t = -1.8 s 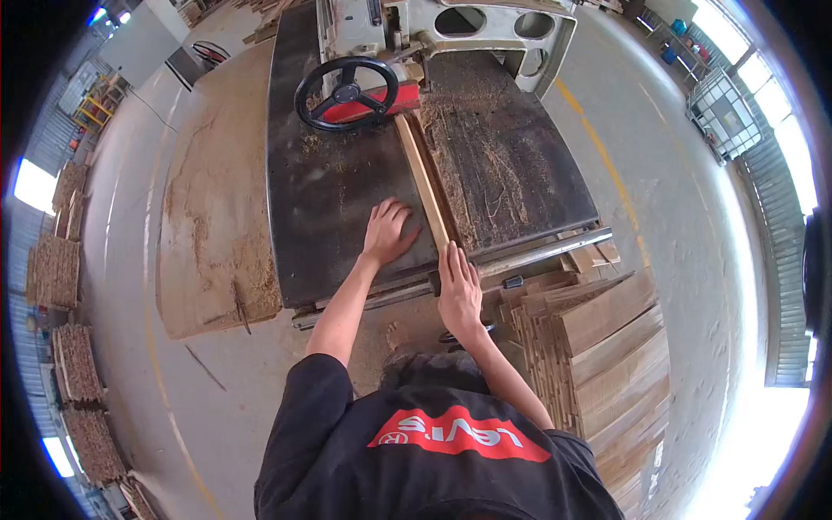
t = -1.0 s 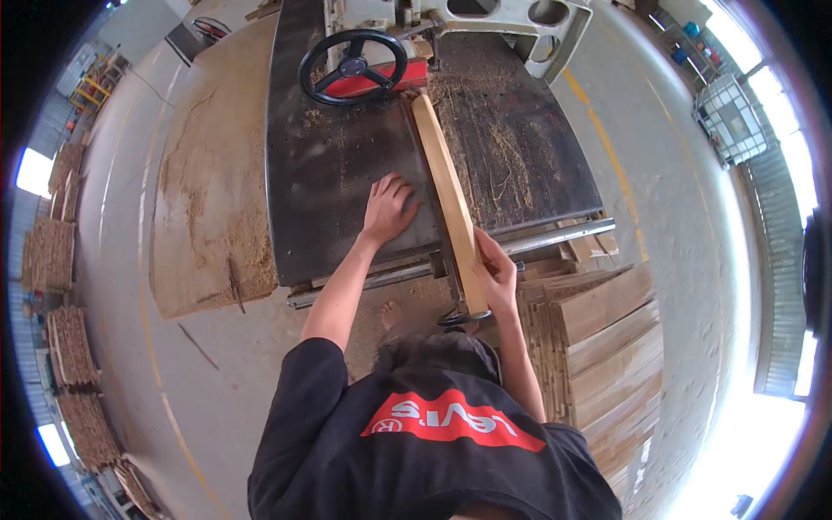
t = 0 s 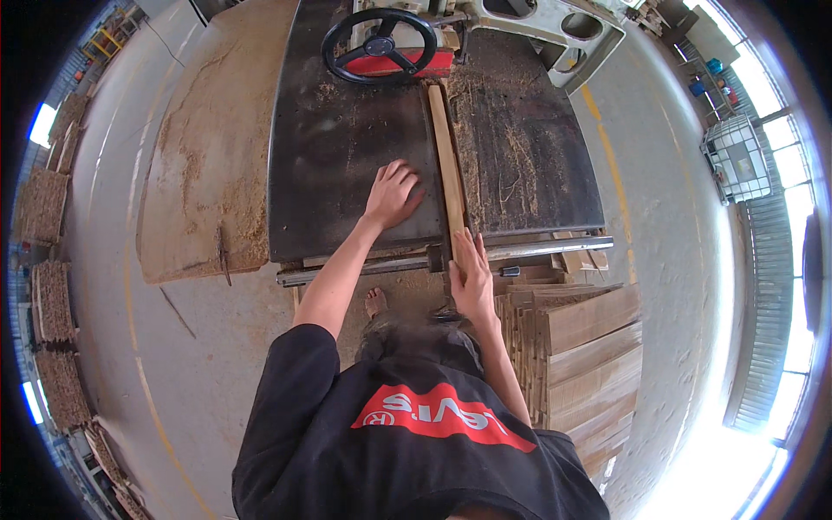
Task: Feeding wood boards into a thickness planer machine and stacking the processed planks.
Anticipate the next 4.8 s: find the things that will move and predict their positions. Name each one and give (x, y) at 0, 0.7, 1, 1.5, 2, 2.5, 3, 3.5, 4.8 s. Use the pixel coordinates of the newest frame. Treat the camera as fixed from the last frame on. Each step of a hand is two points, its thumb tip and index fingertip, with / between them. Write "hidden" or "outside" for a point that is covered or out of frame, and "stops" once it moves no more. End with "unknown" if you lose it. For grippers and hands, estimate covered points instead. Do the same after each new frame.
long pale wooden stick: (449, 166) (448, 168) (446, 163) (448, 167) (457, 201) stops
left hand: (421, 190)/(419, 177) (421, 189)/(418, 178) (422, 188)/(418, 178) (418, 186)/(415, 175) (403, 201)/(402, 183) (379, 353)/(367, 350) (591, 452)/(585, 430) (579, 482)/(584, 478) outside
right hand: (457, 263)/(461, 233) (462, 257)/(469, 229) (455, 257)/(462, 229) (452, 259)/(462, 229) (488, 304)/(508, 291) (455, 442)/(438, 438) outside/(589, 496) (577, 497)/(581, 496) (556, 486)/(555, 487)

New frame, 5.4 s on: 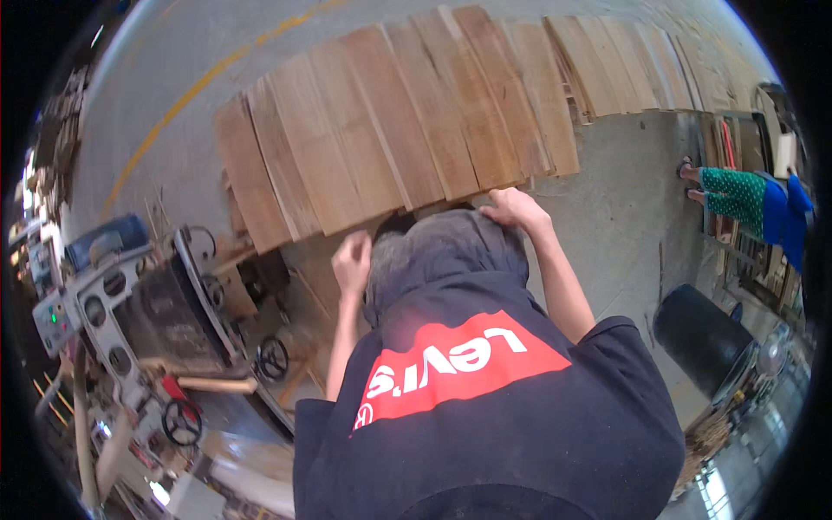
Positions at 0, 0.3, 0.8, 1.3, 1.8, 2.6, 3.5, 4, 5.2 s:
bundle of thin wooden boards: (449, 110) (449, 110) (449, 110) (449, 110) (442, 101) (463, 94) (454, 131) (461, 130) (459, 115)
left hand: (367, 239)/(364, 235) (355, 274)/(359, 277) (336, 217)/(346, 224) (380, 200)/(387, 210) (432, 176)/(448, 185) (459, 172)/(462, 179) (431, 210)/(442, 206) (430, 218)/(439, 215) unknown
right hand: (477, 209)/(487, 201) (232, 288)/(232, 276) (99, 277)/(90, 266) (500, 117)/(513, 116) (400, 39)/(408, 22) (431, 26)/(427, 14) (497, 59)/(513, 60) (492, 68)/(517, 78) (409, 39)/(424, 32)

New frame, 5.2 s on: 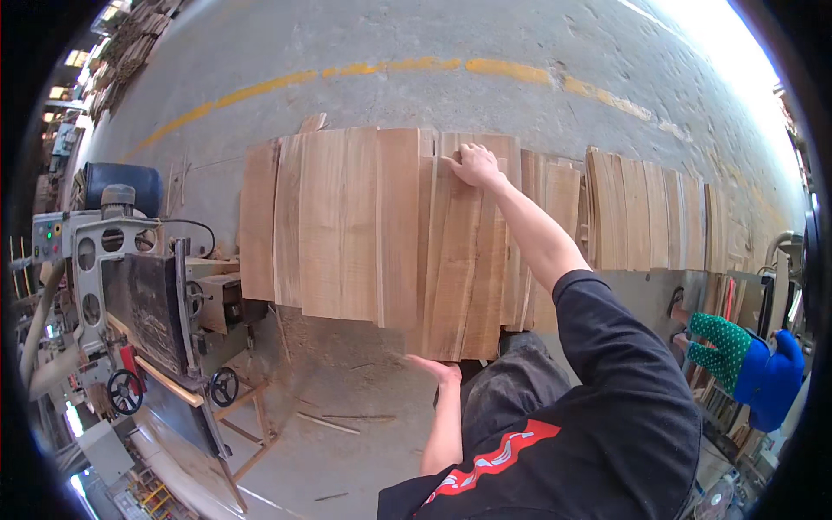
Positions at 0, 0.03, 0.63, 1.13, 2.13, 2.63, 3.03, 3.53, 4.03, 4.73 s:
bundle of thin wooden boards: (464, 253) (463, 255) (482, 238) (475, 243) (473, 303) (469, 301) (473, 309) (480, 301) (476, 306) (478, 312)
narrow dark brown board: hidden hidden hidden hidden (523, 199) (523, 199) (556, 213) (653, 266) (532, 336) (518, 337)
long light brown board: hidden hidden (495, 247) (500, 234) (493, 305) (491, 305) (489, 311) (496, 299) stops
right hand: (445, 161)/(464, 154) (445, 162)/(465, 153) (466, 141)/(490, 135) (464, 142)/(491, 134) (469, 213)/(504, 209) (500, 172)/(526, 166) (553, 181)/(579, 184) (698, 191)/(711, 200) (561, 234)/(593, 217) (527, 238)/(560, 216)

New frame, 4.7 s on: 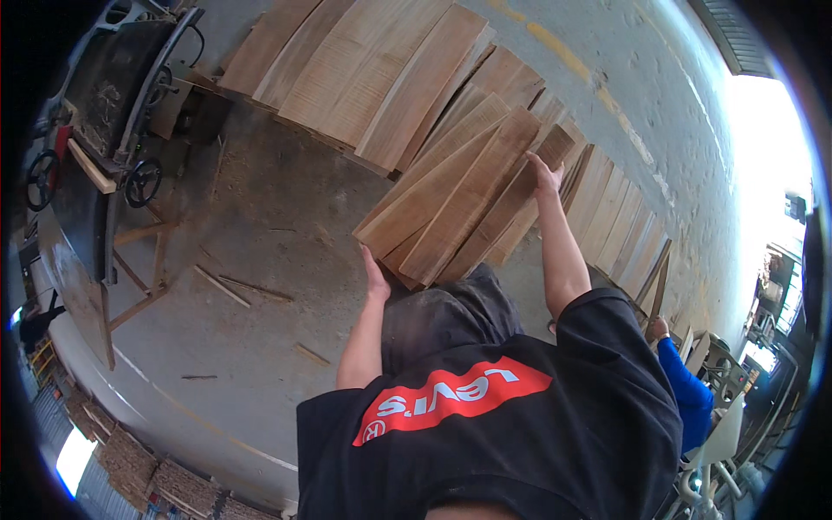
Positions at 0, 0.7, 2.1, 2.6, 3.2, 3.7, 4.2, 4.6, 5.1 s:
bundle of thin wooden boards: (449, 195) (455, 188) (449, 197) (447, 200) (446, 208) (401, 242) (327, 238) (263, 200) (187, 119)
narrow dark brown board: (507, 208) (494, 209) (468, 190) (465, 189) (443, 231) (371, 323) (269, 350) (176, 256) (86, 152)
long light brown board: (471, 195) (465, 192) (447, 182) (449, 185) (444, 203) (399, 249) (321, 245) (254, 197) (185, 114)
left hand: (359, 244)/(376, 244) (360, 242)/(380, 237) (341, 245)/(360, 243) (350, 252)/(369, 249) (357, 251)/(376, 241) (295, 276)/(329, 264) (235, 316)/(254, 290) (189, 286)/(205, 264) (98, 163)/(123, 168)
right hand: (528, 152)/(559, 157) (525, 160)/(537, 183) (500, 120)/(512, 109) (497, 119)/(506, 126) (510, 125)/(510, 123) (500, 162)/(499, 160) (419, 105)/(408, 128) (328, 66)/(328, 82) (312, 18)/(307, 40)

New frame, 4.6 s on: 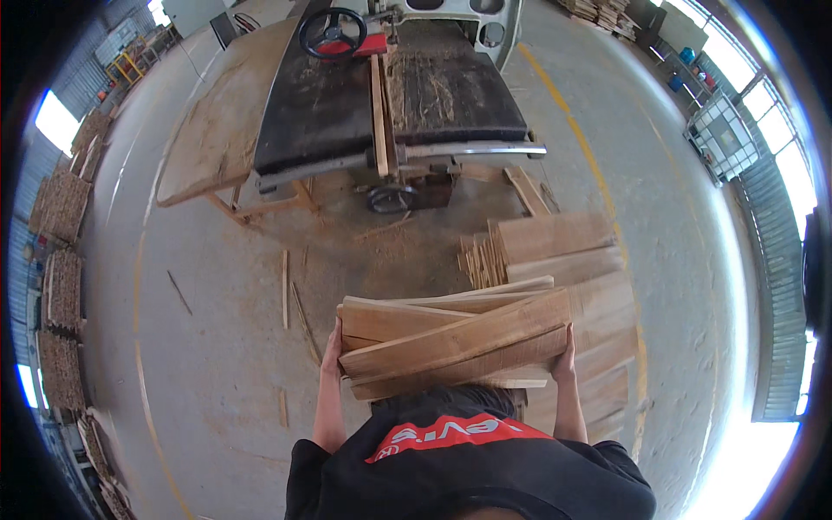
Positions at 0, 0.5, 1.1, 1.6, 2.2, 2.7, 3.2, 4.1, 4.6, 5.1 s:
bundle of thin wooden boards: (452, 341) (475, 224) (470, 149) (464, 134) (470, 129) (467, 115) stops
narrow dark brown board: (462, 367) (471, 257) (452, 167) (450, 135) (457, 119) (449, 99) (433, 87) (346, 124) (360, 110) (361, 100)
long light brown board: (458, 338) (489, 220) (483, 136) (480, 110) (488, 108) (484, 98) stops
left hand: (335, 314)/(353, 310) (405, 140)/(398, 168) (457, 54)/(440, 70) (434, 65)/(403, 58) (439, 156)/(415, 143) (466, 127)/(442, 103) (463, 113)/(433, 92) (355, 141)/(342, 130) (375, 168)/(356, 138) (366, 153)/(360, 118)
right hand: (572, 322)/(552, 318) (590, 277)/(566, 275) (558, 227)/(539, 228) (522, 204)/(511, 221) (536, 179)/(513, 167) (517, 169)/(491, 163) (494, 267)/(483, 275) (468, 227)/(465, 234) (437, 213)/(440, 218) (414, 170)/(409, 173)

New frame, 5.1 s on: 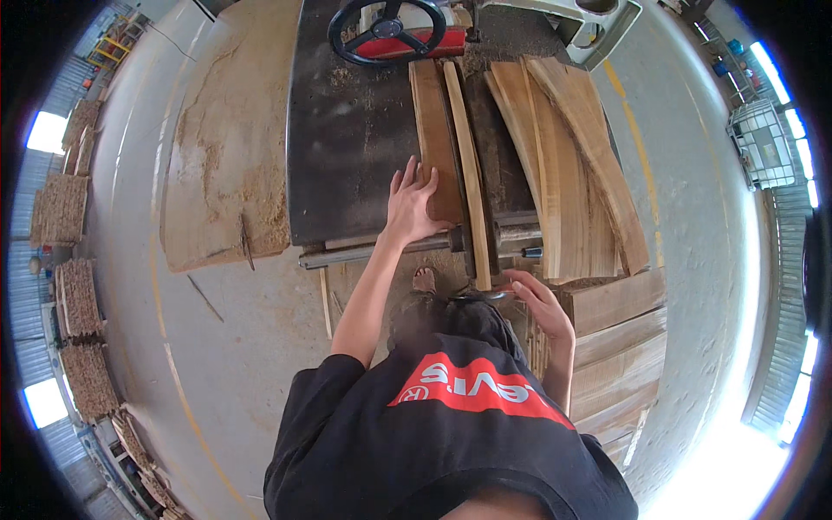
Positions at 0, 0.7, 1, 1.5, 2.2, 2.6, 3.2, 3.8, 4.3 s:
long pale wooden stick: (468, 173) (474, 154) (471, 153) (453, 192) stops
narrow dark brown board: (435, 143) (430, 107) (427, 88) (423, 70) hidden hidden hidden hidden hidden
long light brown board: (594, 156) (594, 156) (594, 156) (594, 156) (594, 156) (594, 156) (594, 156) (589, 188) (585, 194)
left hand: (445, 225)/(435, 171) (445, 149)/(424, 98) (446, 142)/(417, 91) (435, 135)/(411, 99) (473, 151)/(463, 131) (475, 150)/(470, 129) (431, 131)/(422, 112) (425, 123)/(413, 107) (484, 174)/(497, 175)
right hand: (516, 283)/(505, 274) (479, 251)/(497, 230) (475, 247)/(495, 229) (479, 238)/(499, 217) (570, 203)/(613, 198) (544, 209)/(591, 203) (530, 237)/(579, 219) (554, 281)/(583, 274) (585, 312)/(603, 307)

